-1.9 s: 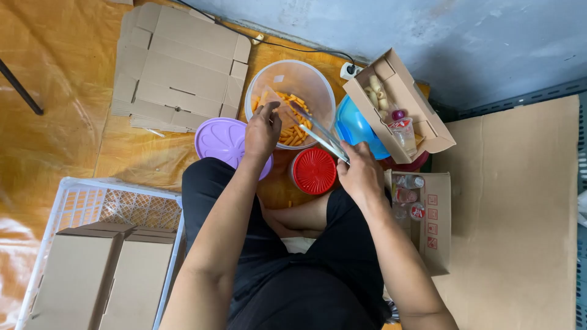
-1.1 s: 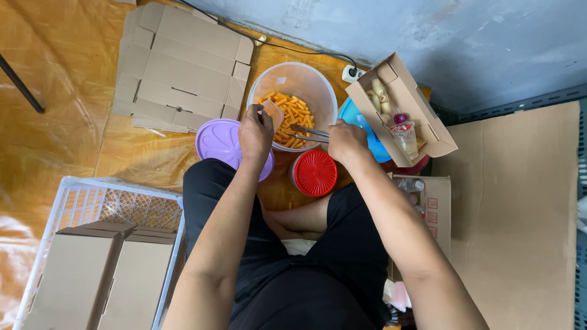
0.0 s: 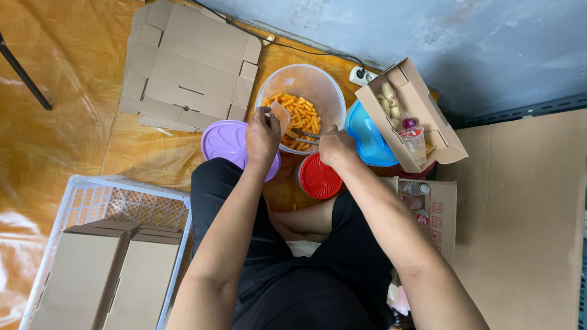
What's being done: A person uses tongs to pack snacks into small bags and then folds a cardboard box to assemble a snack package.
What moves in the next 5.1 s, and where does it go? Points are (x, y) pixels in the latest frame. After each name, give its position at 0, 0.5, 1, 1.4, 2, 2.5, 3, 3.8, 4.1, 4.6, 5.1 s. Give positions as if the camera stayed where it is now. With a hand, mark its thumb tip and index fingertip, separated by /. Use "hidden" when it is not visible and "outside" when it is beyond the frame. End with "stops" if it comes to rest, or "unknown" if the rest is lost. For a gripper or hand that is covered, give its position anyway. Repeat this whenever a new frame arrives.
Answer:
metal tongs: (311, 138) (322, 138) (340, 145) (322, 147) (340, 143) (317, 133) (313, 131) (313, 132) (316, 130) (332, 134) (317, 144)
right hand: (332, 141)/(333, 137) (340, 150)/(340, 141) (368, 181)/(362, 159) (351, 186)/(345, 161) (357, 172)/(358, 150) (335, 139)/(331, 133) (334, 135)/(331, 133) (333, 138)/(330, 134) (337, 144)/(334, 135) (356, 160)/(351, 143) (342, 181)/(339, 159)

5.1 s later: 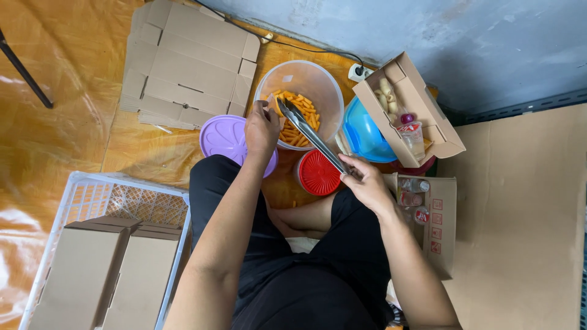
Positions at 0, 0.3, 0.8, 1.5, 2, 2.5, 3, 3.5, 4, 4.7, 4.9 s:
metal tongs: (315, 138) (315, 141) (339, 133) (311, 122) (307, 122) (309, 120) (307, 120) (319, 124) (325, 134) stops
right hand: (340, 175)/(337, 154) (339, 177)/(337, 155) (354, 160)/(357, 140) (323, 130)/(321, 125) (321, 129)/(318, 125) (325, 129)/(322, 124) (320, 131)/(319, 124) (335, 141)/(333, 128) (348, 168)/(345, 147) (343, 171)/(340, 150) (343, 169)/(341, 147)

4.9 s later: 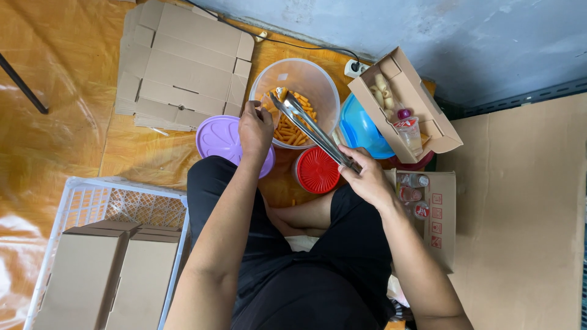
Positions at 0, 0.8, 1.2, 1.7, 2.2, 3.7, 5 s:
metal tongs: (317, 136) (330, 127) (309, 123) (301, 119) (301, 119) (330, 142) (364, 181)
small clear zip bag: (271, 111) (258, 108) (254, 108) (257, 110) (257, 110) (273, 112) (272, 118)
left hand: (264, 111)/(260, 106) (250, 101)/(249, 100) (241, 107)/(242, 105) (232, 107)/(236, 103) (233, 109)/(237, 104) (266, 104)/(269, 101) (255, 109)/(260, 108)
right hand: (339, 168)/(337, 146) (349, 155)/(350, 135) (323, 144)/(325, 126) (313, 138)/(314, 124) (313, 136)/(314, 126) (344, 178)/(342, 155) (378, 217)/(379, 196)

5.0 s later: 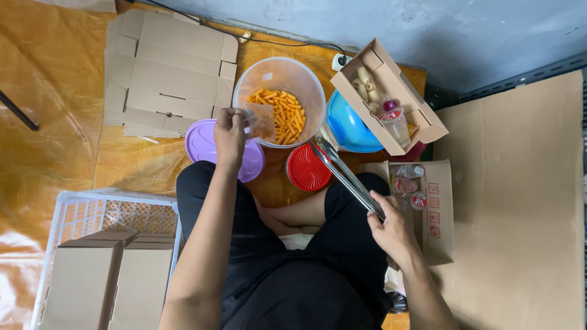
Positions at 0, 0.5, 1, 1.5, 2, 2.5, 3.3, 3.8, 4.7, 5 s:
metal tongs: (349, 181) (327, 176) (312, 177) (312, 180) (334, 190) stops
small clear zip bag: (258, 121) (269, 132) (276, 144) (293, 160) (313, 190) (319, 187) (313, 197) (316, 208) (329, 176) (346, 163)
left hand: (240, 114)/(245, 112) (238, 125)/(245, 122) (248, 130)/(254, 130) (264, 144)/(270, 142) (308, 168)/(318, 167) (308, 168)/(309, 166) (302, 186)/(301, 183) (306, 196)/(303, 193) (333, 180)/(325, 180) (352, 155)/(341, 156)
right hand: (370, 213)/(371, 192) (336, 210)/(343, 191) (302, 204)/(321, 180) (306, 200)/(326, 182) (322, 172)/(322, 160) (339, 165)/(335, 169) (332, 188)/(331, 186) (331, 198)/(328, 192) (335, 193)/(344, 175) (366, 182)/(364, 171)

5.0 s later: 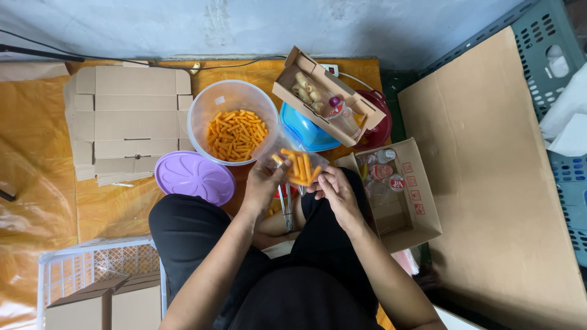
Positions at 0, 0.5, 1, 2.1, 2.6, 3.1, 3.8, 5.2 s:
small clear zip bag: (295, 164) (306, 93) (311, 91) stops
round purple lid: (194, 179) (194, 179) (194, 179) (194, 179) (199, 179) (200, 183) (180, 140) (232, 123)
left hand: (296, 156)/(289, 158) (303, 87)/(288, 88) (305, 98)/(301, 82) (201, 148)/(202, 146) (182, 171)/(175, 151) (176, 170)/(176, 166) (125, 150)/(128, 158) (183, 172)/(182, 182)
right hand: (320, 176)/(320, 167) (337, 200)/(332, 194) (333, 202)/(328, 198) (327, 205)/(323, 201) (311, 204)/(311, 201) (311, 206)/(311, 203) (310, 207)/(309, 205) (431, 221)/(428, 223)

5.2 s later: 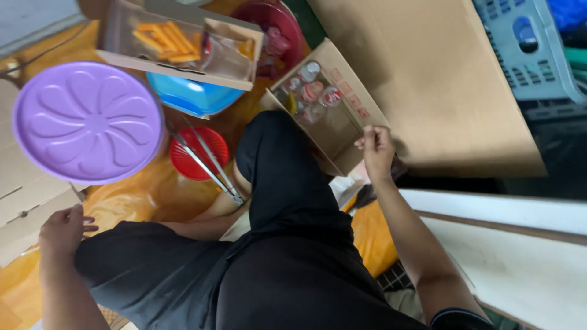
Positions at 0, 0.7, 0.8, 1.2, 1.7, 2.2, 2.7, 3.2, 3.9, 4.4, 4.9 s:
small clear zip bag: hidden hidden hidden hidden hidden (354, 188) (314, 140) (178, 208) (182, 205) (188, 207) (187, 207)
left hand: (77, 208)/(87, 217) (76, 214)/(68, 225) (75, 212)/(70, 223) (73, 218)/(63, 227) (74, 219)/(62, 227) (78, 215)/(74, 222) (129, 202)/(137, 197) (190, 212)/(189, 212) (187, 204)/(189, 200) (185, 204)/(187, 199) (190, 205)/(183, 204)
right hand: (369, 128)/(367, 132) (355, 190)/(352, 187) (342, 194)/(342, 194) (326, 199)/(327, 190) (331, 195)/(330, 194) (369, 185)/(366, 183) (319, 155)/(316, 146) (195, 218)/(193, 215) (192, 208)/(192, 204) (190, 202)/(191, 200) (190, 200)/(185, 198)

